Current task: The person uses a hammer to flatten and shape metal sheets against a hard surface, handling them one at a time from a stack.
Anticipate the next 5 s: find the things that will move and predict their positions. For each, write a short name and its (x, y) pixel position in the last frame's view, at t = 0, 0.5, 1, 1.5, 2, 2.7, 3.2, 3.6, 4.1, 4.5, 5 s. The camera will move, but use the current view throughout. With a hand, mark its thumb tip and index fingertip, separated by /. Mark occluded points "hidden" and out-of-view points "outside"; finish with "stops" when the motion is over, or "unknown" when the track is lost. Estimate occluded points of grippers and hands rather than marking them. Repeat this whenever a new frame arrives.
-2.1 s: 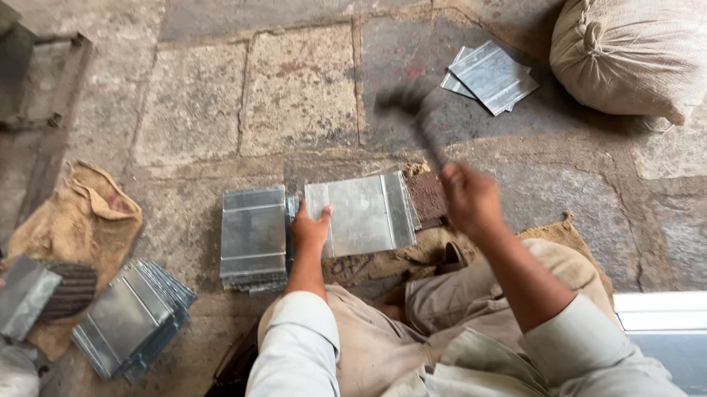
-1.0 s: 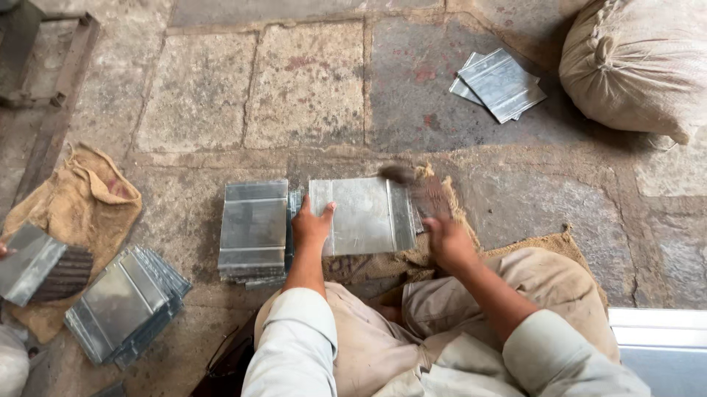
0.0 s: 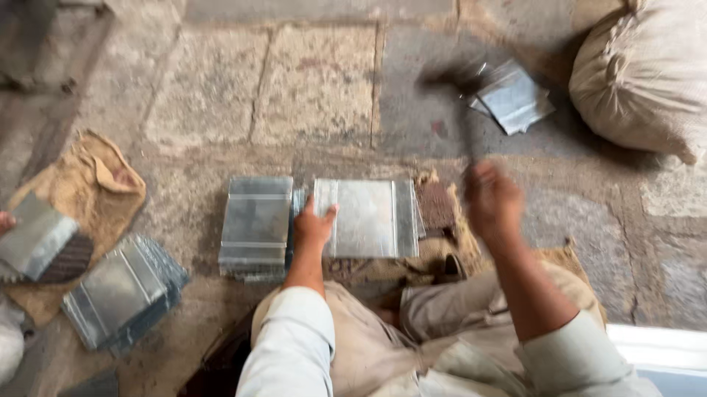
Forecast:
hammer: (466, 121) (418, 188) (475, 180) (416, 172) (485, 152) (448, 201) (429, 218) (427, 230) (474, 183) (424, 232) (442, 222)
creased metal sheet: (365, 218) (364, 217) (365, 217) (363, 215) (364, 211) (367, 206) (361, 202) (362, 202) (354, 201) stops
left hand: (339, 207)/(310, 194) (337, 206)/(309, 195) (338, 206)/(310, 194) (336, 203)/(307, 195) (332, 201)/(312, 194) (333, 196)/(313, 198) (325, 194)/(311, 200) (325, 192)/(310, 198) (317, 189)/(303, 184) stops
right hand: (475, 166)/(467, 180) (432, 211)/(438, 224) (443, 202)/(444, 196) (430, 200)/(430, 204) (481, 206)/(473, 186) (449, 222)/(446, 224) (429, 229)/(432, 235) (429, 241)/(428, 234) (476, 203)/(469, 204) (424, 238)/(432, 234) (440, 230)/(438, 228)

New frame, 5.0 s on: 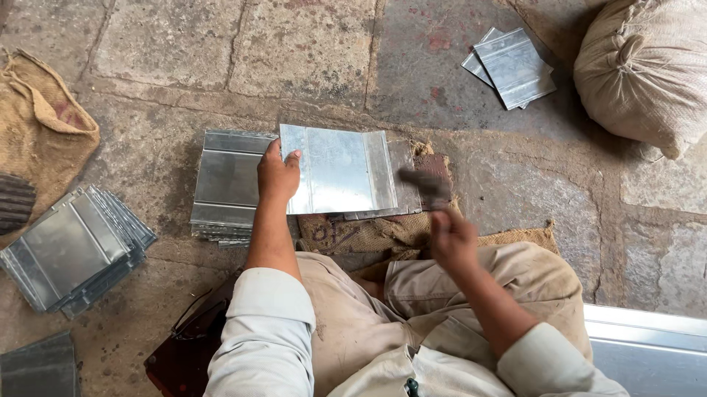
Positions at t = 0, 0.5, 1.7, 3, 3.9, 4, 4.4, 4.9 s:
hammer: (435, 202) (456, 190) (412, 199) (455, 154) (417, 178) (425, 162) (425, 166) (430, 169)
creased metal sheet: (338, 170) (340, 171) (342, 175) (347, 184) stops
left hand: (297, 152)/(284, 142) (299, 152)/(291, 143) (301, 152)/(291, 142) (306, 156)/(301, 147) (306, 156)/(294, 145) (305, 158)/(299, 150) (305, 158)/(297, 147) (305, 153)/(294, 143)
right hand: (433, 210)/(429, 207) (450, 204)/(439, 205) (418, 198)/(418, 200) (457, 174)/(449, 175) (423, 186)/(424, 192) (432, 178)/(429, 184) (427, 176)/(428, 180) (430, 178)/(428, 185)

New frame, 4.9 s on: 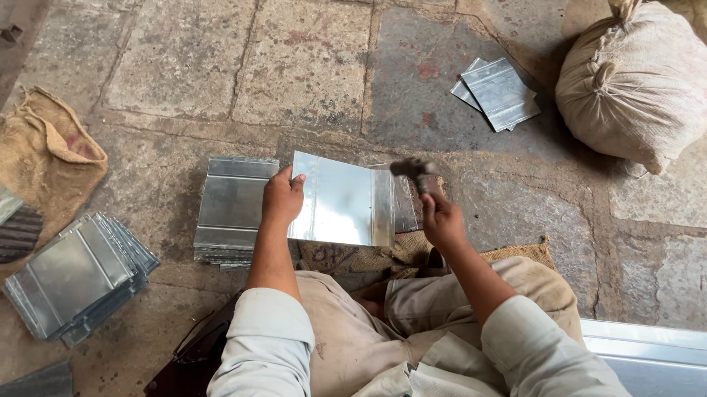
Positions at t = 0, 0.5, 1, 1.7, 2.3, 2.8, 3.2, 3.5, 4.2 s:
hammer: (422, 185) (415, 200) (412, 212) (446, 236) (452, 251) (457, 252) (614, 213) (471, 236) (419, 231)
creased metal sheet: (341, 201) (344, 197) (342, 199) (339, 194) (358, 205) (370, 204) (349, 190) stops
left hand: (303, 172)/(292, 163) (303, 173)/(300, 168) (299, 176)/(296, 173) (299, 179)/(283, 176) (301, 222)/(311, 198) (332, 200)/(322, 206) (328, 184)/(295, 196) stops
right hand: (423, 194)/(421, 201) (417, 210)/(421, 216) (417, 220)/(421, 224) (442, 225)/(439, 239) (443, 236)/(439, 242) (446, 236)/(447, 243) (560, 216)/(560, 199) (457, 245)/(457, 241) (431, 244)/(432, 241)

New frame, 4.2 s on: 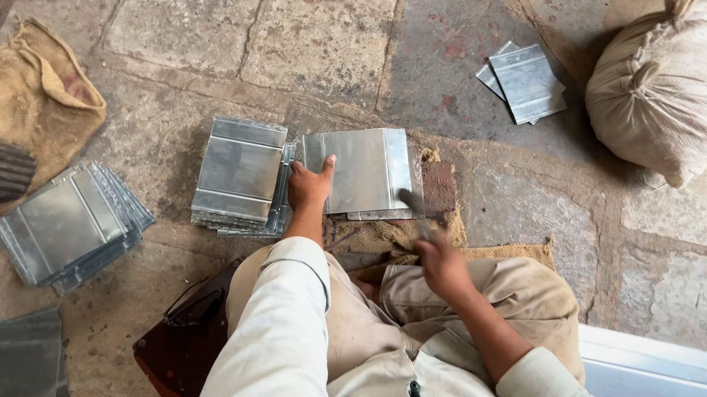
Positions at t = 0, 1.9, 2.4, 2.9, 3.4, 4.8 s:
hammer: (423, 225) (460, 235) (609, 297) (577, 198) (446, 190) (555, 176)
creased metal sheet: (356, 171) (363, 179) (361, 180) stops
right hand: (435, 240)/(436, 237) (452, 242)/(450, 242) (549, 279)/(520, 249) (542, 240)/(513, 231) (453, 219)/(448, 238) (536, 212)/(516, 227)

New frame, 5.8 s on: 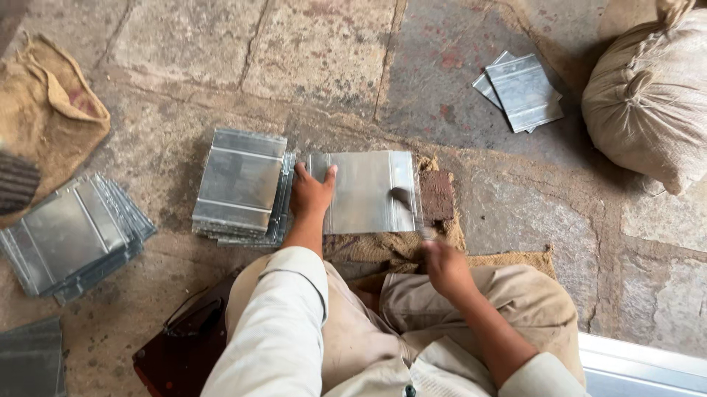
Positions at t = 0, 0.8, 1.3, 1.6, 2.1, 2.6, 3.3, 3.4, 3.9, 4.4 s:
hammer: (418, 221) (423, 198) (445, 222) (581, 174) (444, 179) (414, 212) (423, 193) (454, 165) (414, 208) (511, 233)
left hand: (335, 168)/(302, 164) (338, 171)/(299, 164) (339, 173)/(301, 165) (338, 175)/(302, 165) (340, 176)/(297, 161) (339, 180)/(298, 164) stops
right hand: (435, 236)/(433, 247) (447, 227)/(441, 241) (451, 243)/(445, 246) (554, 218)/(528, 221) (449, 213)/(449, 226) (427, 225)/(431, 230) (431, 223)/(435, 238) (458, 204)/(458, 221) (420, 225)/(425, 232) (486, 247)/(462, 234)

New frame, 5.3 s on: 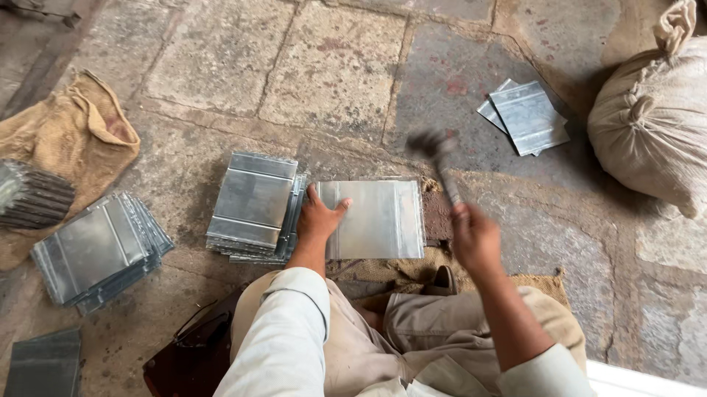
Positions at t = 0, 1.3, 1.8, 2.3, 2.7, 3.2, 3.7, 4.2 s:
hammer: (445, 176) (461, 181) (437, 189) (429, 202) (422, 214) (431, 237) (457, 249) (475, 269)
creased metal sheet: (369, 219) (369, 221) (369, 213) (367, 214) (365, 208) (362, 204) (361, 205) (382, 207)
left hand: (350, 205)/(309, 188) (350, 205)/(309, 188) (348, 197)/(306, 185) (344, 194)/(305, 184) (341, 192)/(304, 184) (336, 190)/(304, 190) (321, 188)/(316, 187) (334, 207)/(333, 193)
right hand: (457, 212)/(453, 226) (456, 210)/(453, 208) (439, 216)/(445, 200) (435, 226)/(439, 210) (432, 238)/(435, 226) (436, 259)/(440, 246) (458, 254)/(455, 259) (469, 251)/(469, 258)

